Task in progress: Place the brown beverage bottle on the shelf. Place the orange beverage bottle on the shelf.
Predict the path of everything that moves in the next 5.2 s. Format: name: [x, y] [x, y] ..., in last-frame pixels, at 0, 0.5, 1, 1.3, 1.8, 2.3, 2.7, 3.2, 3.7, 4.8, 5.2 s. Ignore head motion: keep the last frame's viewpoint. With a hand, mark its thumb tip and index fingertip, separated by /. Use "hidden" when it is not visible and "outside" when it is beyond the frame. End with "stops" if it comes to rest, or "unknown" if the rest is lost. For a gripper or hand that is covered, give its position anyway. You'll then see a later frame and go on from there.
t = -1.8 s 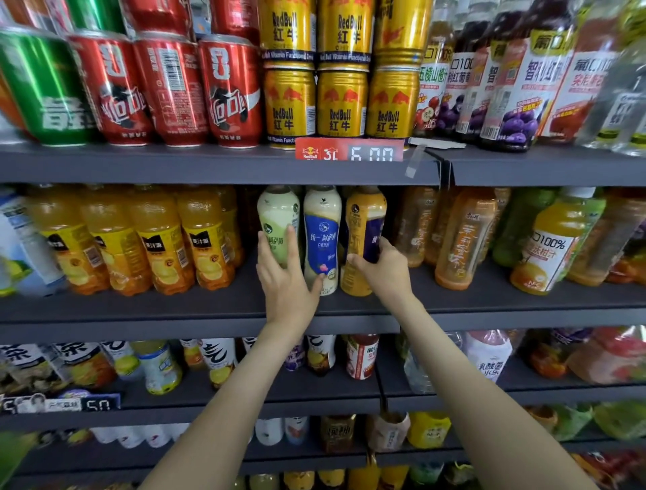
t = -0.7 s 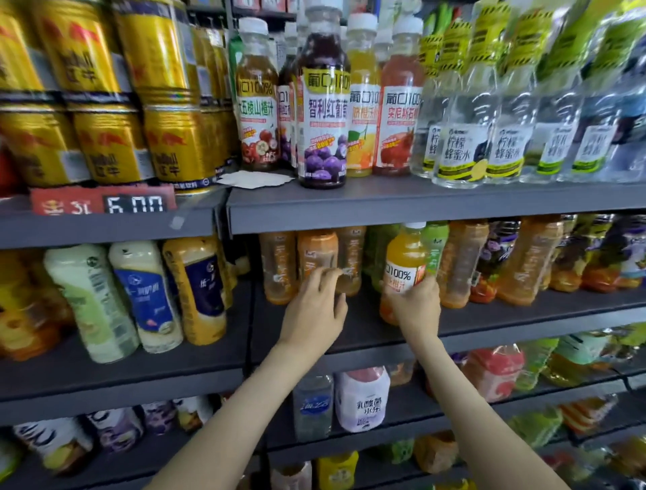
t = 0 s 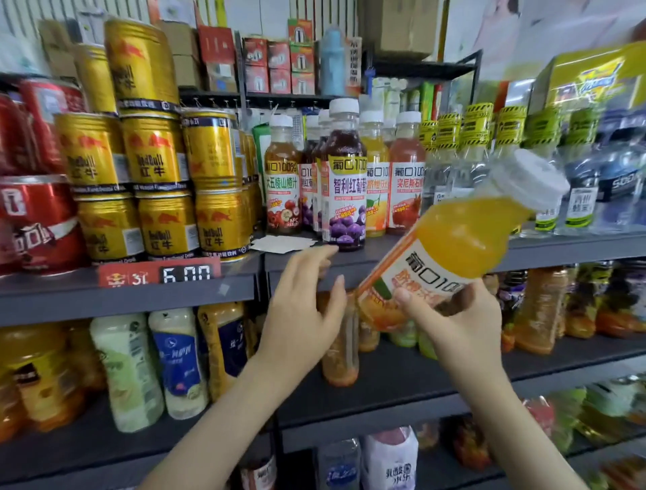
orange juice bottle with white 100% label: [454, 242] [395, 183] [383, 190] stops
slim amber honey tea bottle: [542, 308] [542, 308] [542, 308] [542, 308] [542, 308] [542, 300] [558, 304] [448, 330] [380, 321] [385, 320] [385, 320]
slim amber honey tea bottle: [477, 309] [477, 309] [477, 309] [477, 309] [477, 309] [477, 309] [477, 309] [477, 309] [477, 309] [476, 301] [508, 312]
left hand: [341, 275]/[334, 242] [368, 218]/[323, 188] [367, 229]/[336, 188] [437, 320]/[432, 302] [472, 359]/[454, 333] [525, 344]/[505, 323] [516, 345]/[501, 323] [408, 349]/[394, 324] [375, 360]/[356, 314] [466, 345]/[456, 309] [505, 352]/[471, 315]
right hand: [391, 288]/[420, 266] [376, 194]/[396, 182] [400, 216]/[409, 190] [441, 296]/[440, 276] [529, 344]/[545, 327] [530, 319]/[545, 307] [540, 327]/[559, 315] [440, 365]/[446, 339] [372, 345]/[384, 327] [467, 326]/[491, 306] [492, 342]/[507, 324]

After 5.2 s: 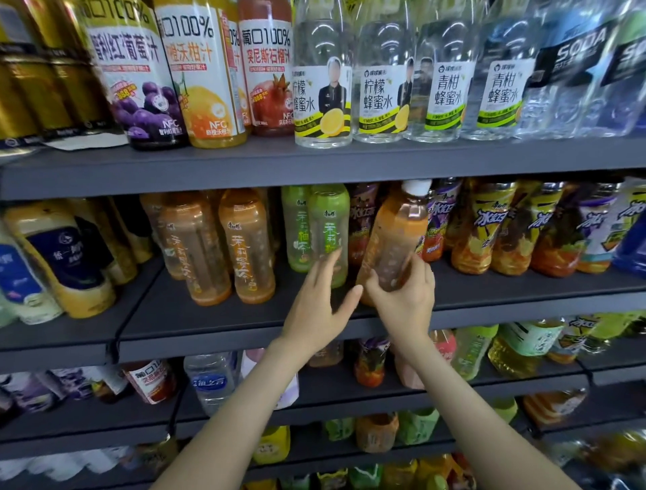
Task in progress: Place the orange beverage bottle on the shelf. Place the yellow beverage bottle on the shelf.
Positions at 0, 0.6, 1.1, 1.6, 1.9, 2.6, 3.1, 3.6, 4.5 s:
slim amber honey tea bottle: [396, 240] [248, 286] [129, 264] [149, 245] [151, 256] stops
left hand: [362, 285]/[343, 242] [269, 307]/[239, 274] [147, 276]/[105, 253] [180, 279]/[126, 254] [233, 296]/[231, 269] [519, 308]/[501, 289] [623, 280]/[601, 259] outside [605, 454]/[568, 428]
right hand: [371, 274]/[400, 255] [259, 309]/[273, 267] [204, 298]/[198, 275] [251, 301]/[250, 278] [273, 289]/[275, 272] [542, 307]/[537, 296] outside outside [611, 418]/[590, 399]

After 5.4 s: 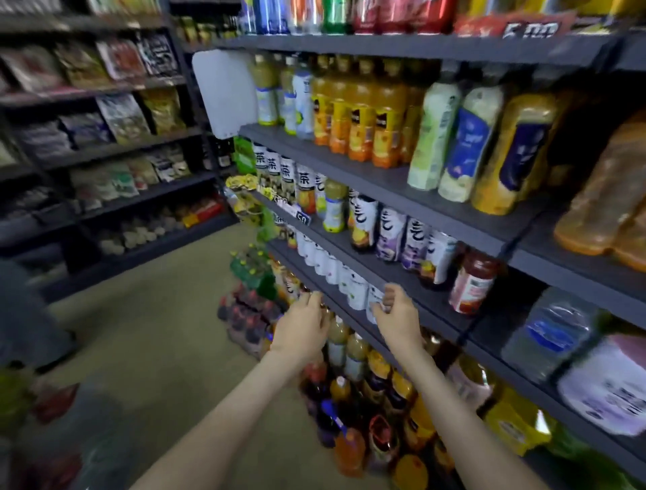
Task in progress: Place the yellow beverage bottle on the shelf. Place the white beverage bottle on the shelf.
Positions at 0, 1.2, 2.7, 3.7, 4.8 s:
yellow lemon drink bottle with pale blue label: [335, 205] [301, 195] [266, 89] hidden [266, 96]
left hand: [328, 309]/[321, 294] [277, 187]/[289, 180] [263, 127]/[264, 107] [310, 239]/[325, 227] [309, 249]/[316, 237]
right hand: [375, 299]/[382, 286] [294, 205]/[307, 200] [266, 125]/[278, 109] [324, 249]/[339, 244] [344, 264]/[358, 262]

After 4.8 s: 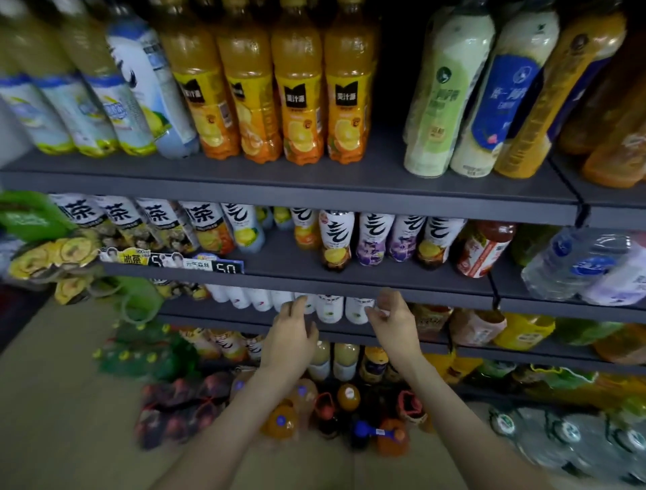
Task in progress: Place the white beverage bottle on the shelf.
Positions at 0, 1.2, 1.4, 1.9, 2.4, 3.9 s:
dark soda bottle with white label and black cap: [336, 239] [376, 260] [379, 267] [453, 286] [568, 311] [481, 244]
pink pomegranate juice bottle: [485, 249] [485, 249] [485, 249] [485, 249] [487, 244] [440, 262]
left hand: [313, 318]/[305, 293] [349, 272]/[343, 243] [354, 279]/[350, 246] [394, 280]/[400, 260] [485, 270]/[468, 241] [457, 304]/[428, 262]
right hand: [367, 307]/[377, 293] [339, 267]/[358, 253] [342, 271]/[365, 255] [412, 283]/[429, 274] [511, 303]/[531, 298] [433, 284]/[444, 246]

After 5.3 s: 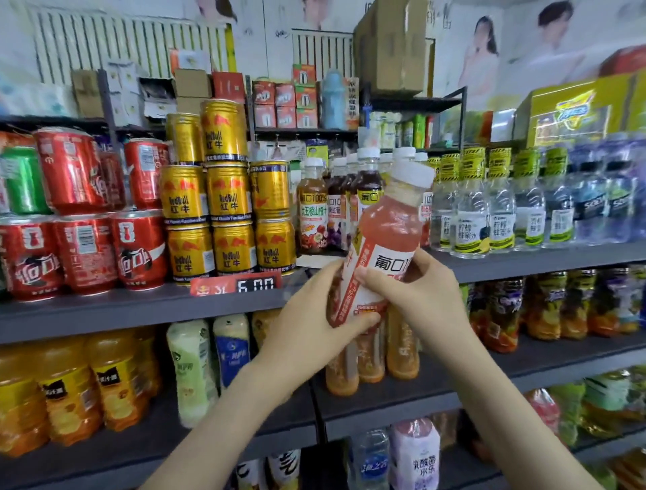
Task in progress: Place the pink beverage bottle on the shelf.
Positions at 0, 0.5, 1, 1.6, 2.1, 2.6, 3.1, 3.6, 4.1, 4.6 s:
pink pomegranate juice bottle: [382, 248] [461, 208] [445, 202] [440, 200] [440, 200] hidden hidden hidden hidden hidden
left hand: [382, 313]/[364, 257] [386, 239]/[367, 197] [418, 240]/[379, 184] [407, 242]/[384, 192] [381, 319]/[368, 294] outside/[164, 477] outside outside outside outside/[338, 446]
right hand: [358, 272]/[372, 252] [440, 217]/[457, 208] [431, 238]/[467, 190] [427, 240]/[453, 200] [394, 316]/[393, 294] [189, 489]/[189, 462] outside outside outside outside/[397, 468]

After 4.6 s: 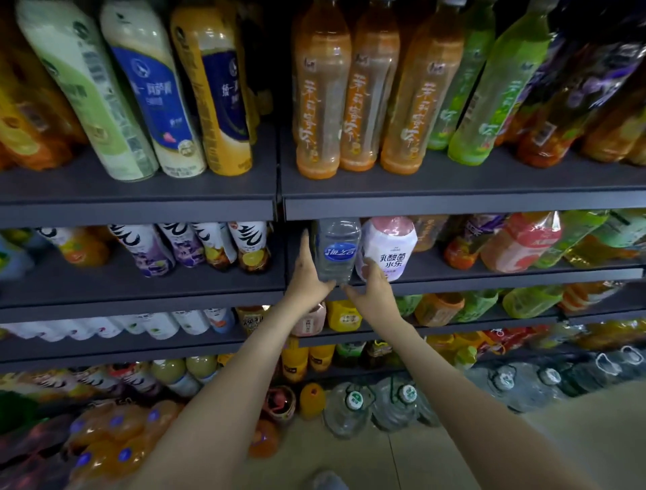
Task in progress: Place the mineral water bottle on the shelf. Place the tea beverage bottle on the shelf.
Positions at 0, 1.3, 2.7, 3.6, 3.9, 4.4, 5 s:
clear water bottle with blue label: [337, 251] [575, 340] outside [588, 284] [589, 291] stops
left hand: [342, 278]/[304, 231] [551, 374]/[541, 339] [634, 294]/[597, 279] [616, 321]/[584, 312] outside/[612, 313] outside outside
right hand: [342, 284]/[361, 258] [597, 362]/[623, 349] outside [582, 292]/[595, 285] [631, 308]/[626, 299] outside outside

